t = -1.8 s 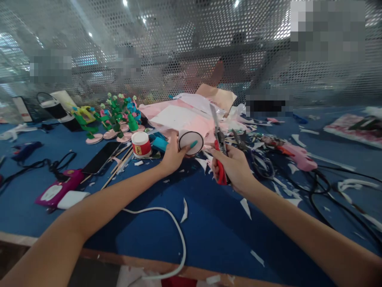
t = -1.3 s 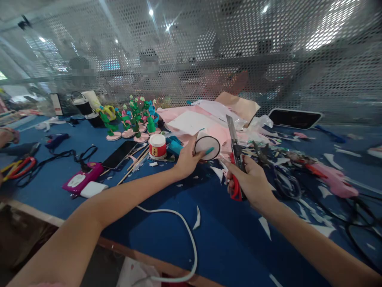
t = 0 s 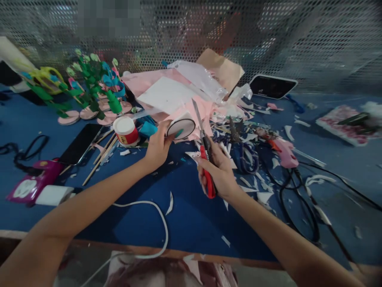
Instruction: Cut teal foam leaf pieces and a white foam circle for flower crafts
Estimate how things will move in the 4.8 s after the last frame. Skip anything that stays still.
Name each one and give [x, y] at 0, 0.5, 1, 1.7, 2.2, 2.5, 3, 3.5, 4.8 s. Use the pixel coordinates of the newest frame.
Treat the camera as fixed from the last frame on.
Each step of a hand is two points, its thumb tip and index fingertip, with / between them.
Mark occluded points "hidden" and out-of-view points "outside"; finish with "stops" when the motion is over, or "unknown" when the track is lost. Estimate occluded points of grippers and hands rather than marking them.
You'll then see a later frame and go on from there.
white foam circle with black-rimmed round template: [181, 129] [181, 136] [183, 141] [181, 153] [167, 144] [173, 133] [176, 126] [180, 123] [181, 127]
red and black utility knife: [205, 153] [204, 153] [198, 157] [203, 157] [199, 160] [203, 153] [214, 140] [208, 143] [209, 149]
left hand: [174, 134]/[173, 123] [171, 141]/[175, 129] [167, 142]/[178, 129] [174, 160]/[174, 142] [163, 148]/[159, 137] [173, 138]/[168, 124] [175, 131]/[169, 119] [176, 127]/[174, 117] [177, 131]/[177, 125]
right hand: [194, 158]/[201, 136] [198, 153]/[202, 134] [192, 156]/[197, 138] [199, 160]/[198, 141] [194, 162]/[193, 141] [200, 156]/[199, 137] [205, 145]/[217, 118] [199, 147]/[204, 123] [201, 152]/[200, 129]

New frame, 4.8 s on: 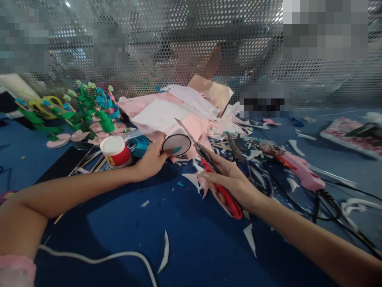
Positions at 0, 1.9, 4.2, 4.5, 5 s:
red and black utility knife: [210, 169] [204, 176] stops

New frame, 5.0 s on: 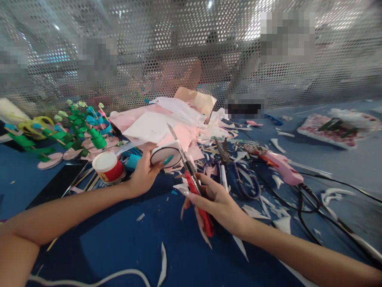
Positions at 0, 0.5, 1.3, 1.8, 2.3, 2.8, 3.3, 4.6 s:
white foam circle with black-rimmed round template: [166, 156] [168, 159] [169, 161] [169, 159] [167, 161] [167, 157] [165, 156] [160, 152]
red and black utility knife: [193, 182] [196, 182] [197, 184] [192, 183] [192, 183] [192, 183] [191, 173] [192, 175]
left hand: [164, 160]/[160, 147] [166, 161]/[164, 152] [167, 164]/[164, 159] [167, 161]/[165, 157] [167, 162]/[166, 157] [164, 159]/[163, 151] [164, 158]/[162, 149] [158, 154]/[156, 147]
right hand: [185, 190]/[186, 183] [187, 185]/[184, 175] [186, 184]/[183, 179] unknown

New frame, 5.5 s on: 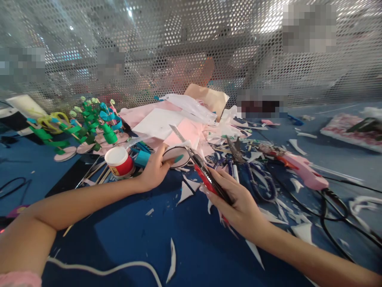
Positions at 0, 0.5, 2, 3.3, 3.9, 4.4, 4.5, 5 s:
white foam circle with black-rimmed round template: [176, 156] [170, 150] [174, 153] [172, 150] [175, 153] [178, 162] [179, 160] [173, 151]
left hand: [174, 158]/[172, 154] [169, 152]/[168, 145] [176, 153]/[169, 146] [173, 154]/[171, 147] [175, 157]/[175, 151] [177, 164]/[179, 164] [177, 162]/[178, 161] [173, 153]/[174, 146]
right hand: [207, 188]/[199, 165] [207, 186]/[200, 165] [207, 182]/[206, 164] [207, 191]/[205, 157] [206, 190]/[204, 159] [206, 193]/[200, 162] [207, 190]/[202, 160] [206, 190]/[203, 161]

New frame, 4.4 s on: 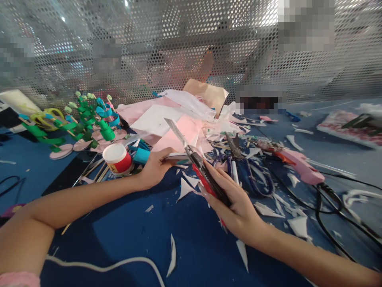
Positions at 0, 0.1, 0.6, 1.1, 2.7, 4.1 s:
white foam circle with black-rimmed round template: [177, 159] [178, 157] [172, 147] [174, 152] [174, 147] [177, 153]
left hand: [176, 160]/[179, 161] [176, 159]/[178, 158] [173, 150]/[173, 143] [173, 156]/[179, 151] [175, 152]/[171, 146] [176, 156]/[174, 158]

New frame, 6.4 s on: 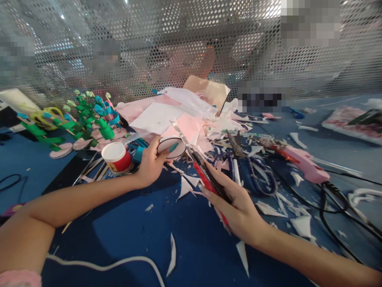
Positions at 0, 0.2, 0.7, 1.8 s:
left hand: [170, 148]/[168, 143] [173, 152]/[174, 150] [173, 149]/[172, 145] [171, 150]/[173, 146]

